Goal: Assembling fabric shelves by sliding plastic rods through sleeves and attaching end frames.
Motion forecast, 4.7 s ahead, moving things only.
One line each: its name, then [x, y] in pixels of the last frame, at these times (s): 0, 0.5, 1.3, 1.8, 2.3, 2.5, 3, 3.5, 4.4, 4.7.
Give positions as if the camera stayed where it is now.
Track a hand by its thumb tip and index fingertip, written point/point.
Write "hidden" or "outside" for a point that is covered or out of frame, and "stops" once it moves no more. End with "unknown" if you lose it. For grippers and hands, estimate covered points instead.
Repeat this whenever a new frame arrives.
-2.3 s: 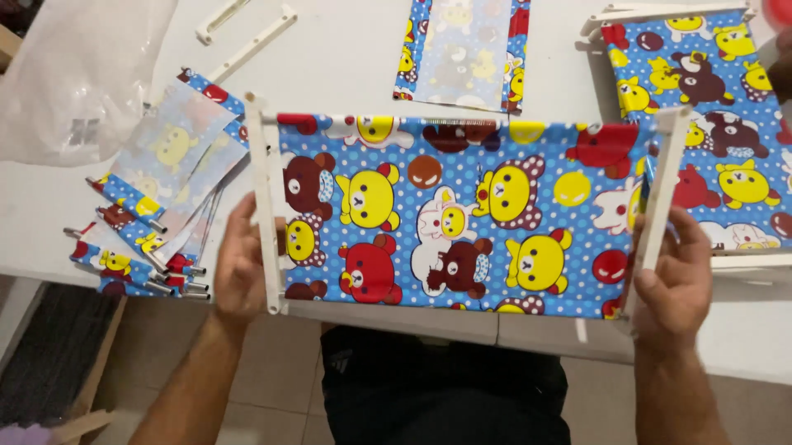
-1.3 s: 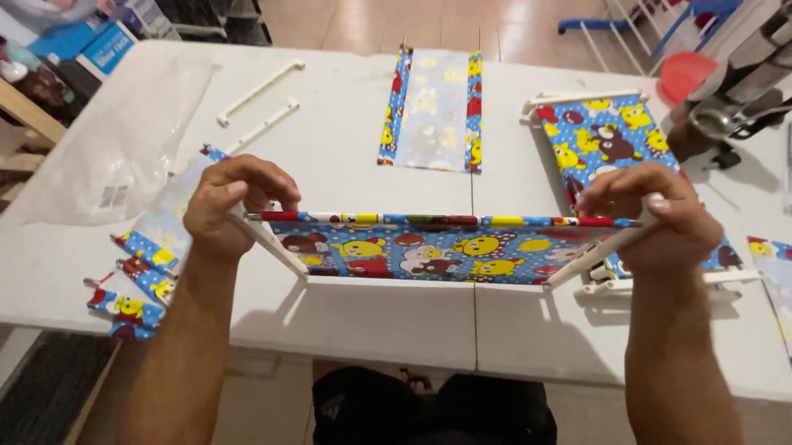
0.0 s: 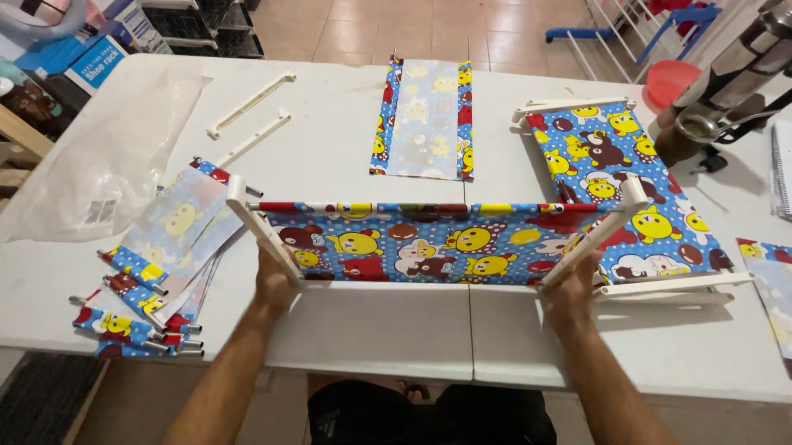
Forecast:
assembled bear-print fabric shelf with white end frames: [423, 244] [447, 338] [607, 170] [626, 191] stops
bear-print fabric panel with two metal rods: [426, 119] [426, 119] [426, 119] [426, 119] [426, 119] [429, 113] [408, 128] [401, 240] [377, 262] [379, 258]
left hand: [285, 231]/[314, 235] [253, 353]/[270, 351] [316, 286]/[324, 276] [340, 301]/[346, 299] [374, 178]/[354, 169] [381, 153]/[362, 150] [335, 141]/[334, 140] [297, 302]/[304, 299] [351, 241]/[327, 205] [360, 235]/[337, 200]
right hand: [611, 241]/[558, 221] [673, 356]/[602, 293] [676, 310]/[683, 270] [673, 279]/[657, 288] [523, 344]/[532, 355] [526, 342]/[534, 351] [526, 340]/[534, 349] [527, 344]/[536, 349] [479, 217]/[508, 198] [470, 226]/[490, 202]

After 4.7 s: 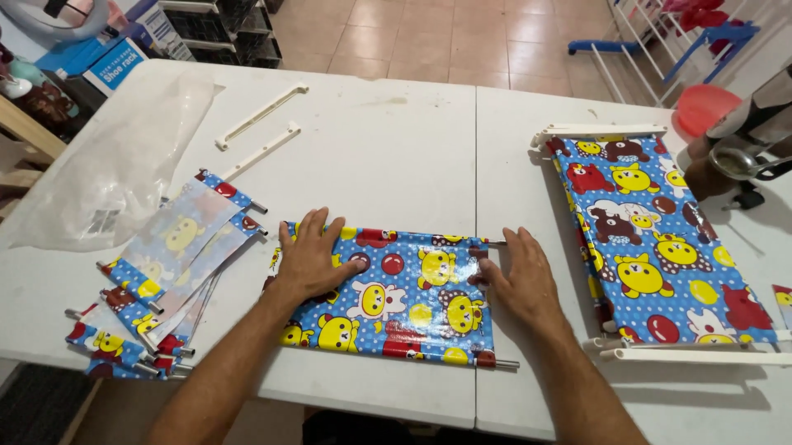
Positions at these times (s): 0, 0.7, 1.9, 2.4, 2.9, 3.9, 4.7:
white plastic end frame: [261, 152] [262, 156] [511, 332] [529, 310] [527, 229] [488, 243] [488, 234]
left hand: [364, 261]/[343, 222] [274, 183]/[257, 165] [478, 309]/[476, 312] [416, 285]/[424, 271] [213, 278]/[208, 262] [446, 268]/[432, 227] [441, 272]/[433, 234]
right hand: [480, 261]/[503, 235] [462, 269]/[479, 239] [461, 295]/[461, 268] [468, 293]/[466, 279] [501, 274]/[496, 270] [488, 282]/[494, 247] [487, 274]/[500, 241]

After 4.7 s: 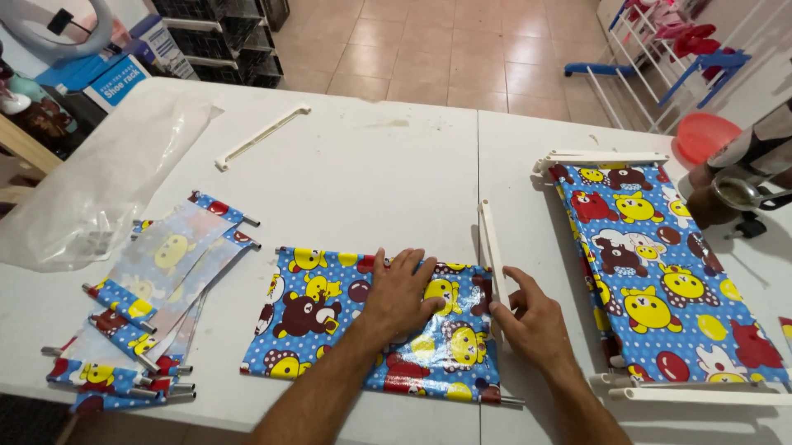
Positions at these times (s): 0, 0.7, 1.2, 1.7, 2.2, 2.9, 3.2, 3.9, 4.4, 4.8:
white plastic end frame: [496, 263] [482, 272] [489, 267] [502, 270] [484, 271] [492, 267] [498, 271] [470, 273] [457, 284] [479, 274]
left hand: [446, 299]/[438, 259] [450, 294]/[435, 253] [440, 292]/[424, 257] [437, 289]/[425, 251] [441, 281]/[423, 239] [442, 283]/[425, 252] [439, 290]/[421, 259] [439, 284]/[421, 256] stops
right hand: [494, 302]/[507, 268] [484, 310]/[492, 275] [488, 307]/[496, 274] [496, 298]/[509, 268] [479, 312]/[489, 277] [485, 306]/[500, 270] [491, 305]/[502, 272] [473, 318]/[477, 282] [470, 324]/[470, 290] [480, 311]/[488, 280]

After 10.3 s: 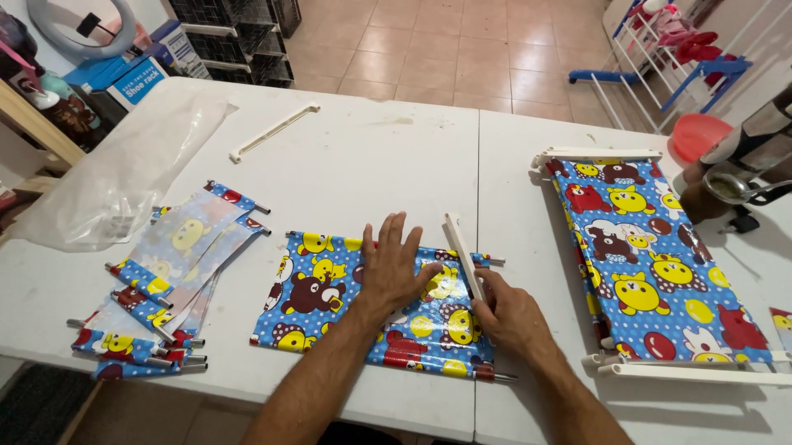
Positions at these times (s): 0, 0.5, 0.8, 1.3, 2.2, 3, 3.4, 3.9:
white plastic end frame: [468, 266] [471, 264] [475, 259] [470, 266] [476, 259] [468, 267] [475, 261] [500, 256]
left hand: [445, 265]/[421, 231] [444, 267]/[423, 241] [444, 270]/[423, 239] [445, 263]/[422, 226] [444, 267]/[422, 243] [444, 265]/[422, 231] [443, 269]/[423, 239] [438, 264]/[433, 253]
right hand: [474, 305]/[477, 276] [475, 302]/[480, 270] [479, 297]/[486, 263] [474, 306]/[475, 277] [476, 299]/[480, 269] [475, 309]/[476, 277] [477, 301]/[482, 269] [507, 292]/[507, 251]

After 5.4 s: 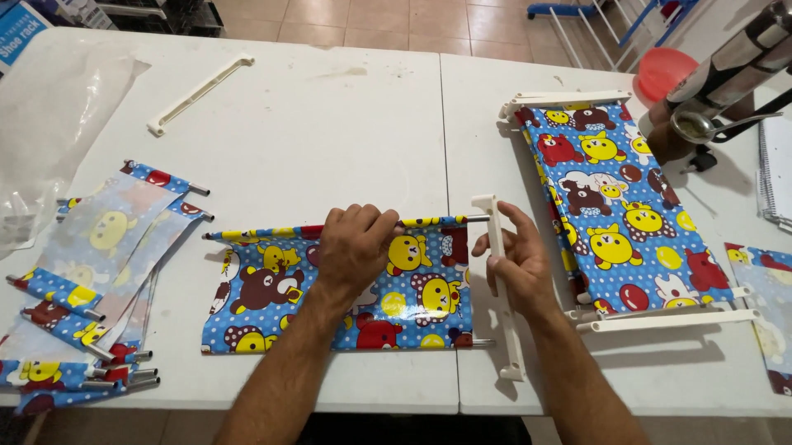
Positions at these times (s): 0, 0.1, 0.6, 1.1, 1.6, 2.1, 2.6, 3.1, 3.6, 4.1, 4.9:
bear-print fabric panel with two metal rods: [340, 286] [340, 285] [339, 289] [338, 291] [342, 293] [341, 292] [345, 260] [338, 253] [338, 251] [336, 250] [341, 243]
white plastic end frame: [502, 290] [502, 290] [500, 294] [502, 297] [501, 302] [482, 278] [484, 269] [482, 261] stops
left hand: [402, 228]/[395, 224] [402, 228]/[395, 224] [404, 231]/[398, 231] [406, 227]/[400, 231] [407, 229]/[402, 234] [448, 289]/[442, 284] [474, 329]/[472, 322] [477, 324]/[465, 316] [480, 319]/[465, 313] [474, 314]/[465, 307] [479, 314]/[463, 313]
right hand: [491, 254]/[500, 202] [494, 253]/[498, 204] [495, 246]/[497, 206] [492, 245]/[499, 207] [488, 249]/[496, 208] [467, 252]/[487, 203] [479, 282]/[499, 265] [480, 338]/[485, 299] [478, 336]/[488, 298] [495, 327]/[494, 298] [486, 332]/[489, 301]

